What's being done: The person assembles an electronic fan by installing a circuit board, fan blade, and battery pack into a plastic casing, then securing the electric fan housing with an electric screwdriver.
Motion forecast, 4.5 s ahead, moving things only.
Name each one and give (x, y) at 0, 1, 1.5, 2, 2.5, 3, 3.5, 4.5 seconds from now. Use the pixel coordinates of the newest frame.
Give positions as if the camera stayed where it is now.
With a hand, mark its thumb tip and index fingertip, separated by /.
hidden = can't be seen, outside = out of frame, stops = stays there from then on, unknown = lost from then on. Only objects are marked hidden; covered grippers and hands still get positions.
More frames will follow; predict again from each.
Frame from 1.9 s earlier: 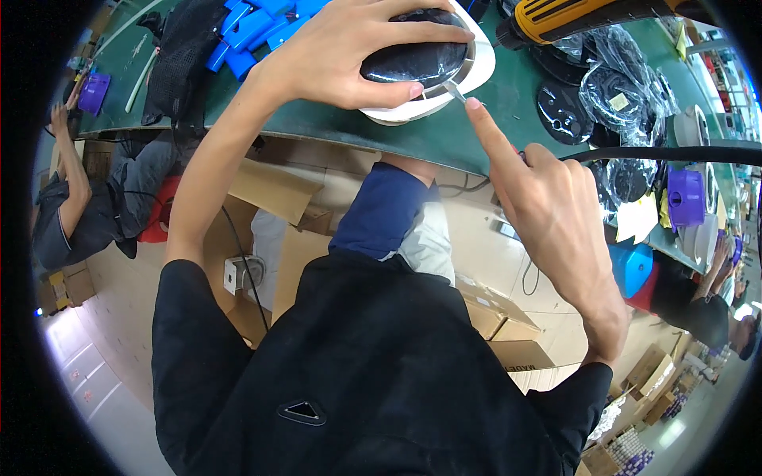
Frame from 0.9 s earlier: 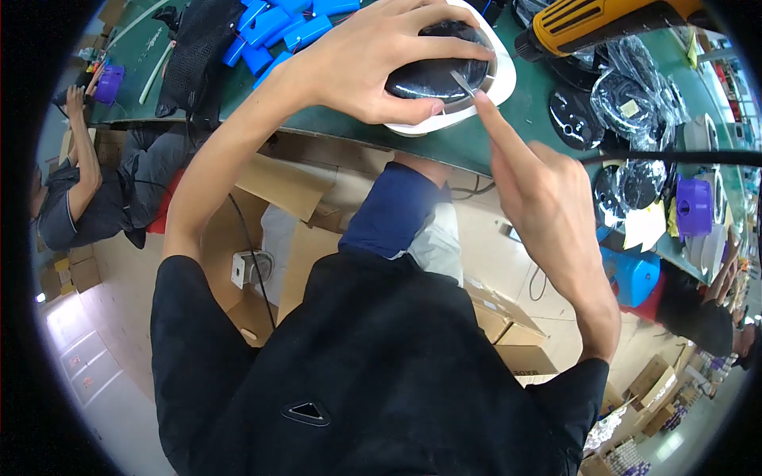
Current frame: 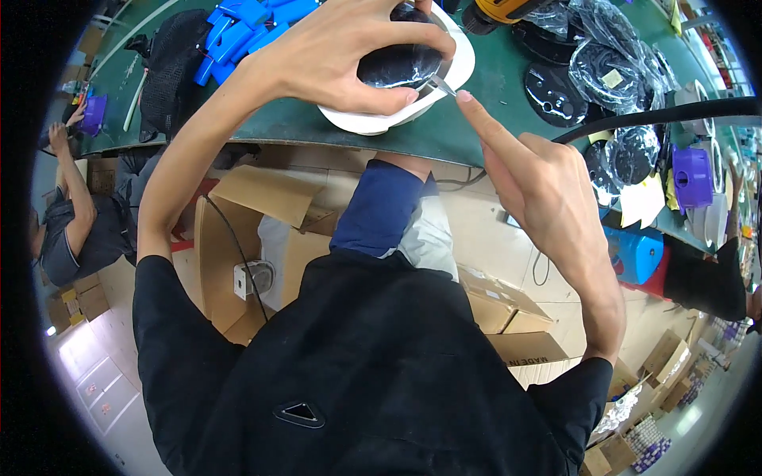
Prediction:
red-handled flat screwdriver: (450, 92) (439, 86) (444, 86) (445, 84) (440, 107) (442, 88) (442, 97) (436, 107)
left hand: (400, 93)/(438, 47) (409, 94)/(444, 65) (410, 89)/(444, 67) (413, 89)/(447, 67) (417, 51)/(439, 49) (425, 48)/(443, 48) (437, 56)/(451, 54) (433, 42)/(451, 44)
right hand: (493, 155)/(463, 96) (483, 147)/(452, 91) (498, 151)/(464, 93) (489, 142)/(458, 88) (497, 158)/(459, 108) (495, 142)/(460, 91) (499, 137)/(449, 97) (497, 160)/(455, 115)

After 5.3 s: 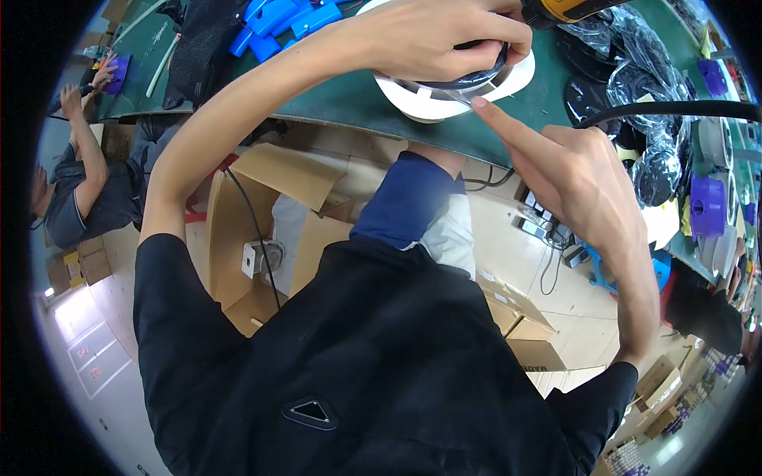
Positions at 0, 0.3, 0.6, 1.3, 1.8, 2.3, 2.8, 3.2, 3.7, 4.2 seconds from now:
round black glossy cover: (458, 50) (455, 42) (450, 38) (432, 56) (435, 46) (447, 47) (435, 40) outside outside (436, 238)
red-handled flat screwdriver: (467, 101) (465, 92) (466, 94) (472, 99) (467, 91) (471, 99) (458, 86) (445, 62) (502, 60) (483, 239)
white fan housing with circuit board: (452, 59) (450, 53) (446, 49) (433, 57) (436, 52) (438, 53) (427, 51) (440, 25) stops
left hand: (498, 48)/(509, 48) (494, 37)/(505, 40) (473, 42)/(495, 43) (413, 92)/(480, 60) (417, 88)/(480, 50) (447, 87)/(488, 27) (422, 84)/(478, 29) (422, 29)/outside outside (426, 214)/(421, 199)
right hand: (522, 150)/(481, 103) (512, 140)/(479, 94) (511, 137)/(481, 94) (525, 144)/(484, 97) (504, 152)/(484, 87) (493, 143)/(470, 99) (487, 132)/(463, 87) (443, 94)/(435, 58) (479, 55)/(492, 46) (454, 243)/(479, 256)

